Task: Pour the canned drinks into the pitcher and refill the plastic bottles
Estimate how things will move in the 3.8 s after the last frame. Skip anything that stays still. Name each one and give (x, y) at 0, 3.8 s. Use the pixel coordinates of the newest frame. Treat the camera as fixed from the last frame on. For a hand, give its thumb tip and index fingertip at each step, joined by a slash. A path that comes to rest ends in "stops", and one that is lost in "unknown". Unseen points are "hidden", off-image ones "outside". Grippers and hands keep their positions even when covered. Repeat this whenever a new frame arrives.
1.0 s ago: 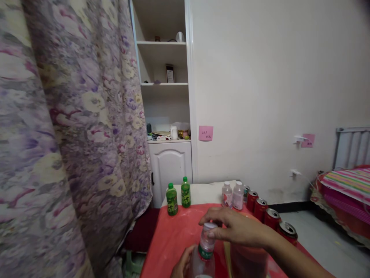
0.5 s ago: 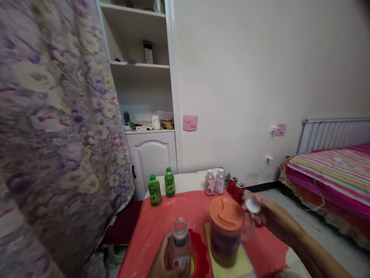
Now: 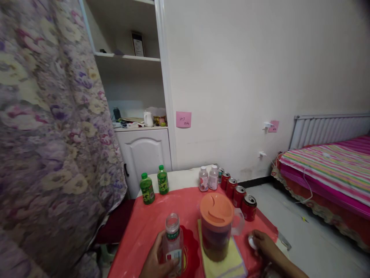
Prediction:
plastic pitcher with orange lid: (217, 229) (205, 229)
right hand: (250, 239)/(251, 243) (203, 198)/(219, 205)

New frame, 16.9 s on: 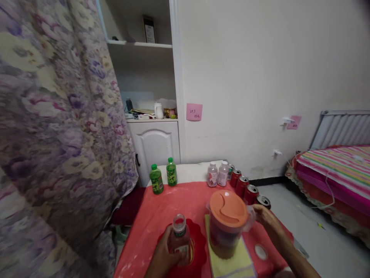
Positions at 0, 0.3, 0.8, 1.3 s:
left hand: (181, 253)/(180, 228) (183, 253)/(181, 230) (184, 257)/(183, 230) (184, 261)/(183, 233)

